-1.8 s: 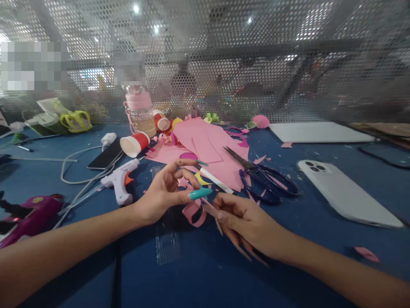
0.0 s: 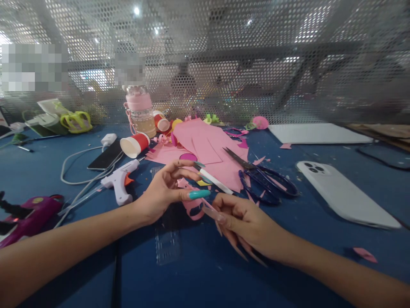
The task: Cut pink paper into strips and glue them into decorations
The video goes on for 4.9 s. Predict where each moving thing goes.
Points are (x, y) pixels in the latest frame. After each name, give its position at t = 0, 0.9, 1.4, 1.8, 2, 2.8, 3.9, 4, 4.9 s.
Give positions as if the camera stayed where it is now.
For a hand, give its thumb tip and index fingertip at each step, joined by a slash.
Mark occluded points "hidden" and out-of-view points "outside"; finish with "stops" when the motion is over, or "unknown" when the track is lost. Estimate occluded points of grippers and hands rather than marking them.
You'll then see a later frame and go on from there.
curled pink paper strip: (194, 207) (194, 205) (194, 203) (193, 199) (193, 199) (193, 199) (197, 189) (199, 187) (188, 207)
left hand: (200, 195)/(195, 165) (199, 193)/(191, 175) (197, 189)/(187, 175) (196, 184)/(186, 172) (196, 183)/(187, 171) (195, 184)/(190, 167) (200, 191)/(194, 155) (201, 192)/(195, 155) (198, 187)/(194, 188)
right hand: (208, 213)/(217, 220) (208, 212)/(217, 221) (208, 212)/(213, 219) (206, 210)/(211, 212) (206, 211)/(212, 217) (205, 217)/(215, 221) (211, 199)/(220, 210) (211, 199)/(219, 209) (213, 198)/(218, 212)

